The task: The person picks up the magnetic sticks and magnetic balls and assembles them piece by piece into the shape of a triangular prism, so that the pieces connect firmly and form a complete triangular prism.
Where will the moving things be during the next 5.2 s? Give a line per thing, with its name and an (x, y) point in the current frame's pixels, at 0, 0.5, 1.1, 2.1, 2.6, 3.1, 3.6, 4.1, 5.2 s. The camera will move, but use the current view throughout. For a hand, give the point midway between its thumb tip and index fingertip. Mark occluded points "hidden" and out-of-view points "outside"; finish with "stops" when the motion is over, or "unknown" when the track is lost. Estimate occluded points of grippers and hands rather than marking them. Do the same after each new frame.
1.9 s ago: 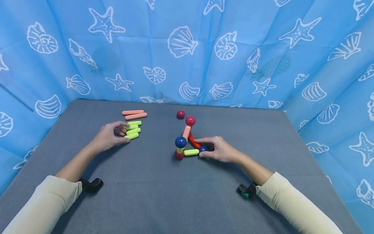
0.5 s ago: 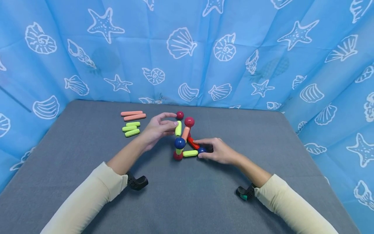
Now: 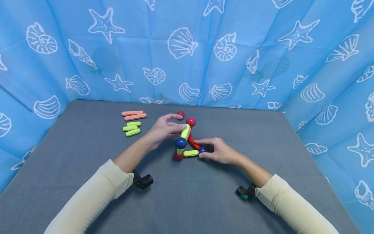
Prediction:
short yellow-green magnetic stick: (185, 131) (186, 131) (188, 129) (191, 125) stops
short yellow-green magnetic stick: (133, 132) (133, 132) (133, 132) (133, 132) (133, 132) (133, 132) (145, 135) (176, 145) (191, 152)
left hand: (187, 122) (181, 131) (184, 143) (180, 132) (166, 130) (135, 132) (147, 134) (180, 148) (171, 125)
right hand: (200, 150) (201, 149) (201, 150) (204, 137) (201, 138) stops

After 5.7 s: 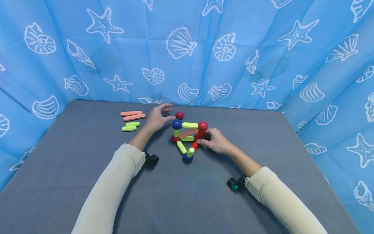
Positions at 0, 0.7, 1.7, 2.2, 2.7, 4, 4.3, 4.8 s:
red magnetic ball: (179, 116) (178, 116) (187, 122) (192, 145) stops
long salmon-pink magnetic stick: (134, 117) (134, 117) (134, 117) (134, 117) (134, 117) (135, 117) (135, 114) (150, 127)
left hand: (177, 112) (182, 115) (188, 118) (195, 141) (193, 143) (130, 116) (130, 112) (144, 117)

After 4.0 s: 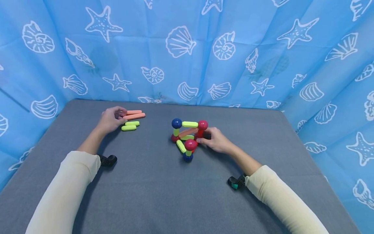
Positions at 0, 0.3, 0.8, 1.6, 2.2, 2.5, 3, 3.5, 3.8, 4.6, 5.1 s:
short yellow-green magnetic stick: (129, 128) (129, 128) (129, 128) (129, 128) (129, 128) (129, 128) (129, 128) (141, 125) (164, 132) (182, 136) (183, 133)
long salmon-pink magnetic stick: (134, 116) (135, 114) (150, 126) (178, 143) (182, 141) stops
left hand: (129, 116) (130, 111) (144, 116) (175, 129) (180, 127) (157, 124) (129, 126) (140, 120) (162, 124) (176, 125) (180, 125)

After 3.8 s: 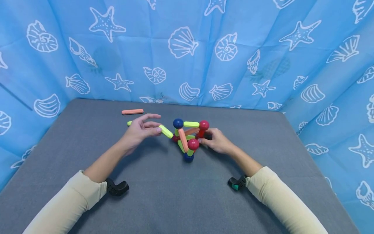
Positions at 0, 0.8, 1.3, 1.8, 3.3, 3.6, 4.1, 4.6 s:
short yellow-green magnetic stick: (191, 124) (191, 124) (191, 124) (191, 124) (200, 125) stops
short yellow-green magnetic stick: (191, 153) (191, 153) (191, 153) (191, 153) (178, 137) stops
short yellow-green magnetic stick: (166, 131) (184, 136) (185, 133) (184, 133) (187, 121) stops
red magnetic ball: (193, 144) (193, 144) (193, 144) (193, 144) (177, 128) stops
long salmon-pink magnetic stick: (183, 140) (183, 140) (183, 140) (183, 140) (186, 131) stops
left hand: (163, 123) (178, 125) (182, 125) (180, 137) (179, 135) (180, 135) (155, 122) (138, 118)

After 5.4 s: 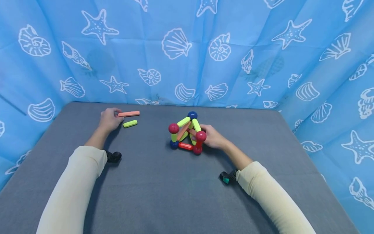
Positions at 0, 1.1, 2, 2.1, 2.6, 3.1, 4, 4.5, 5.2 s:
short yellow-green magnetic stick: (130, 124) (130, 124) (130, 124) (130, 124) (130, 124) (130, 124) (130, 124) (133, 122) (182, 131)
long salmon-pink magnetic stick: (129, 114) (163, 143) (185, 145) (185, 144) (186, 141) stops
left hand: (125, 115) (159, 141) (183, 143) (181, 142) (182, 131) (182, 132) (131, 121) (133, 120) (182, 127)

